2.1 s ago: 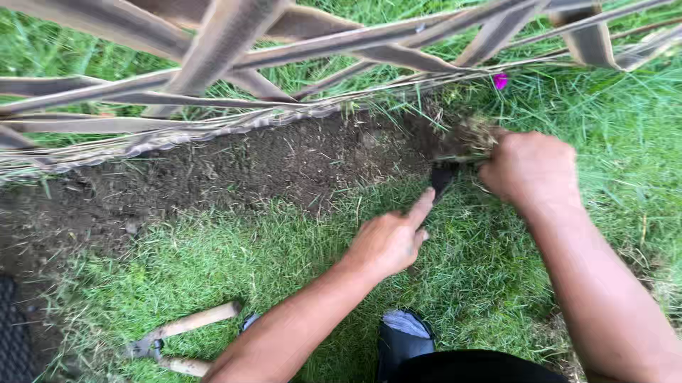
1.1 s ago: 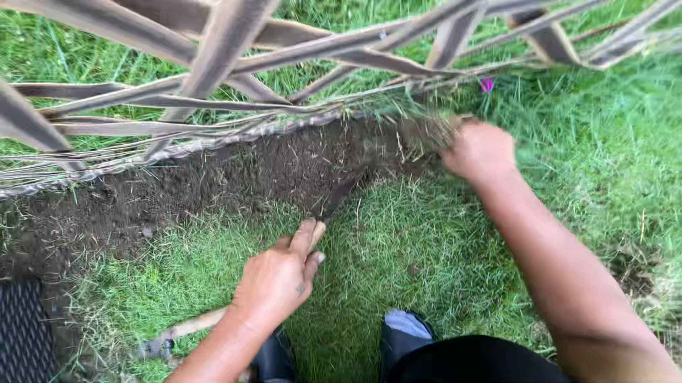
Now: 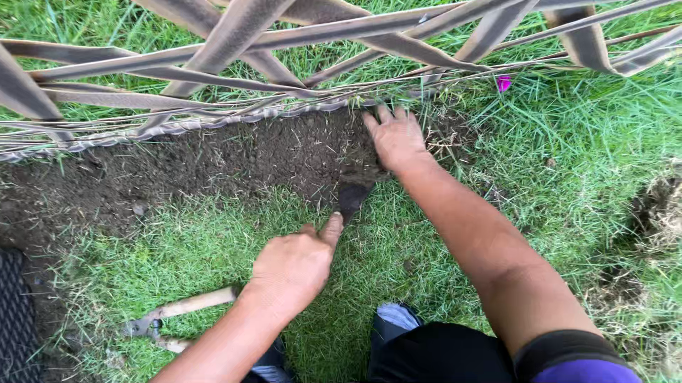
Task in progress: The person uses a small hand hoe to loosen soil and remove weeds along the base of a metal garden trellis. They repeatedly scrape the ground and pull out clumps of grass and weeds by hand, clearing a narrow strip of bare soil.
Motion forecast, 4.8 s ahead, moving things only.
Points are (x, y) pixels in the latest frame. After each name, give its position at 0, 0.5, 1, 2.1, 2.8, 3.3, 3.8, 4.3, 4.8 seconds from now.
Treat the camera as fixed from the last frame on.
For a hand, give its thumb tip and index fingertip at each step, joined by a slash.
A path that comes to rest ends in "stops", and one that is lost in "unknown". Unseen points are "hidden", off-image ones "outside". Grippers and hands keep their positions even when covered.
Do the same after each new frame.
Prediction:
small hand hoe with wooden handle: (342, 216) (339, 205) (388, 214) (431, 216) (424, 193) (414, 201) (437, 212) (474, 209) (416, 245)
round dark stone: hidden (368, 146) (601, 228) (673, 329) stops
left hand: (316, 247)/(330, 211) (342, 238)/(329, 205) (360, 250)/(380, 201) (424, 244)/(420, 198) (405, 242)/(410, 196) (396, 238)/(407, 206) (412, 226)/(434, 195) (426, 248)/(461, 213) (389, 283)/(414, 232)
right hand: (389, 144)/(369, 115) (371, 159)/(364, 124) (526, 192)/(534, 160) (455, 156)/(450, 145) (490, 138)/(493, 125) (506, 149)/(507, 133) (509, 155)/(510, 144) (551, 169)/(545, 155) (538, 172)/(537, 161)

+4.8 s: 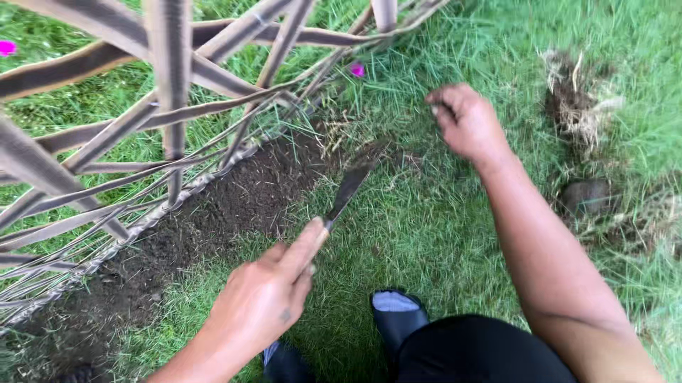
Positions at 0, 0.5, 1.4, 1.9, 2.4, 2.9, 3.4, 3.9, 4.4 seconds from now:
small hand hoe with wooden handle: (329, 222) (321, 178) (350, 192) (370, 182) (348, 223) (360, 214) (301, 188) (284, 179) (276, 145)
tuft of green grass and weeds: hidden hidden (368, 125) (374, 125) (380, 120) (356, 137) (355, 81) (337, 124) (353, 111)
left hand: (314, 264)/(325, 212) (323, 219)/(308, 177) (329, 234)/(341, 191) (340, 227)/(356, 184) (344, 248)/(357, 195) (325, 269)/(346, 225) (301, 234)/(296, 196) (291, 217)/(285, 178) (281, 182)/(281, 138)
right hand: (436, 116)/(430, 107) (398, 135)/(406, 85) (397, 117)/(396, 100) (381, 103)/(389, 87) (397, 97)/(403, 83) (376, 148)/(352, 130) (365, 108)/(349, 85) (353, 135)/(349, 119) (365, 150)/(352, 137)

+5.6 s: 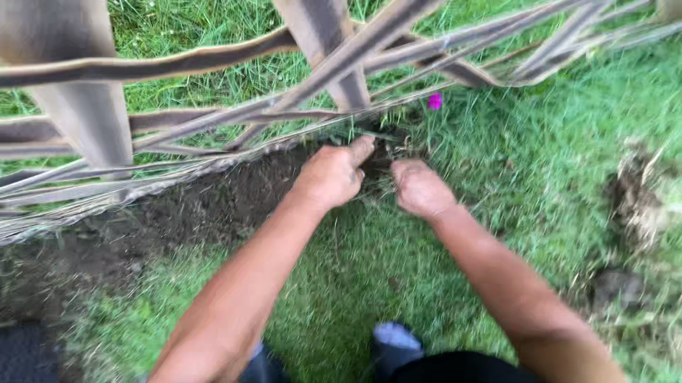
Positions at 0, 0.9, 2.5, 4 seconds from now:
small hand hoe with wooden handle: (372, 144) (307, 171) (502, 258) (347, 228)
tuft of green grass and weeds: (403, 149) (371, 115) hidden hidden
left hand: (359, 174)/(380, 133) (285, 216)/(305, 174) (454, 283)/(499, 249) (335, 268)/(340, 228)
right hand: (406, 180)/(401, 165) (380, 131)/(390, 124) outside (380, 150)/(364, 134)

